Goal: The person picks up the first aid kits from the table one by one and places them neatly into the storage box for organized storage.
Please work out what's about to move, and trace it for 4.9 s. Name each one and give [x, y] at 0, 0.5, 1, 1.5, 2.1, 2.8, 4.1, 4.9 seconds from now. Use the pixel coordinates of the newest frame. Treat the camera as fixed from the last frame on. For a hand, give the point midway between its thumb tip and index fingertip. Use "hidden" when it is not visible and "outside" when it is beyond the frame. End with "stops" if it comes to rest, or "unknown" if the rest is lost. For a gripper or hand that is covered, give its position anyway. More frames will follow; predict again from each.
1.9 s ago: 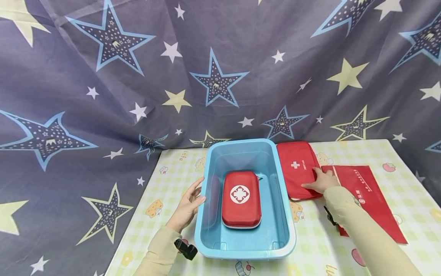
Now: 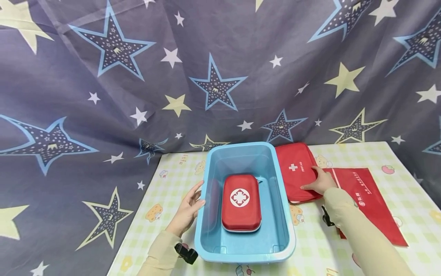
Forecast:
red soft zippered first aid bag with white cross: [296, 172] [296, 174] [293, 174] [293, 174] [295, 173] [300, 171] [303, 168] [305, 167]
right hand: [300, 177] [305, 175] [302, 176] [303, 177] [305, 174] [310, 172] [316, 170] [320, 170]

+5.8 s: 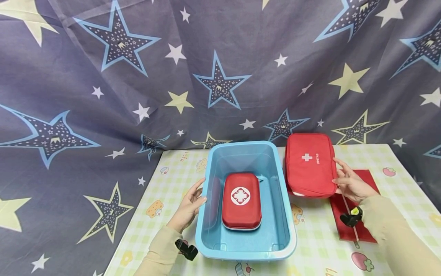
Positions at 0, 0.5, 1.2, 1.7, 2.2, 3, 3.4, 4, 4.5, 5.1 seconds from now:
red soft zippered first aid bag with white cross: [310, 164] [311, 160] [310, 155] [308, 154] [309, 154] [314, 151] [312, 151] [303, 148] [292, 148] [276, 149]
right hand: [325, 167] [325, 164] [327, 159] [325, 159] [327, 158] [335, 156] [331, 156] [322, 153] [311, 151] [295, 151]

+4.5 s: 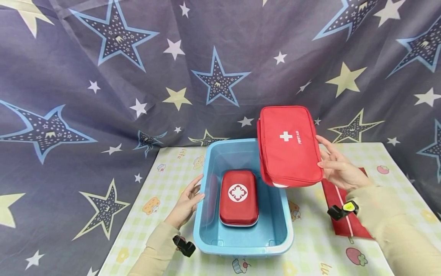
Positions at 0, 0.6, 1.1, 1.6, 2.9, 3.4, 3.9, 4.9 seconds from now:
red soft zippered first aid bag with white cross: [290, 145] [275, 146] [263, 149] [251, 152] [234, 165] [234, 174] [234, 182] [233, 187]
right hand: [309, 149] [293, 149] [281, 150] [269, 153] [252, 162] [249, 167] [247, 172] [241, 181]

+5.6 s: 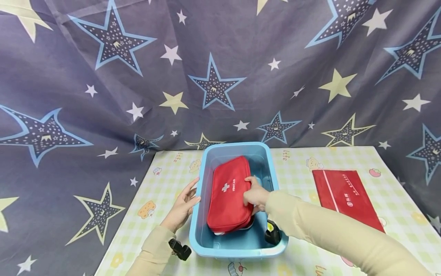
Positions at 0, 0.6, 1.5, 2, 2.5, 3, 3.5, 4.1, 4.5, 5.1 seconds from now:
red soft zippered first aid bag with white cross: [230, 193] [231, 195] [232, 196] [233, 198] [237, 200] stops
right hand: [238, 192] [240, 195] [234, 191] [235, 189] [232, 185] [232, 180] [237, 174] [243, 165] [255, 166] [266, 172]

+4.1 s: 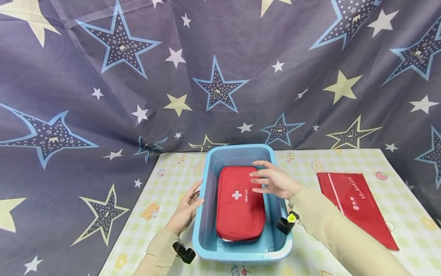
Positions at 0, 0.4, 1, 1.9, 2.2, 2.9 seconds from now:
right hand: [247, 168] [258, 169] [270, 174] [285, 183] [295, 185] [328, 190]

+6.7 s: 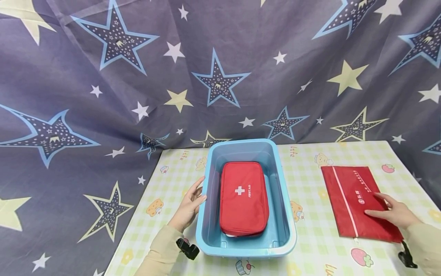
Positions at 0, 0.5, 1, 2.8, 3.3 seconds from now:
flat red first aid pouch with white stripe: [362, 202] [362, 201] [360, 200] hidden [352, 203]

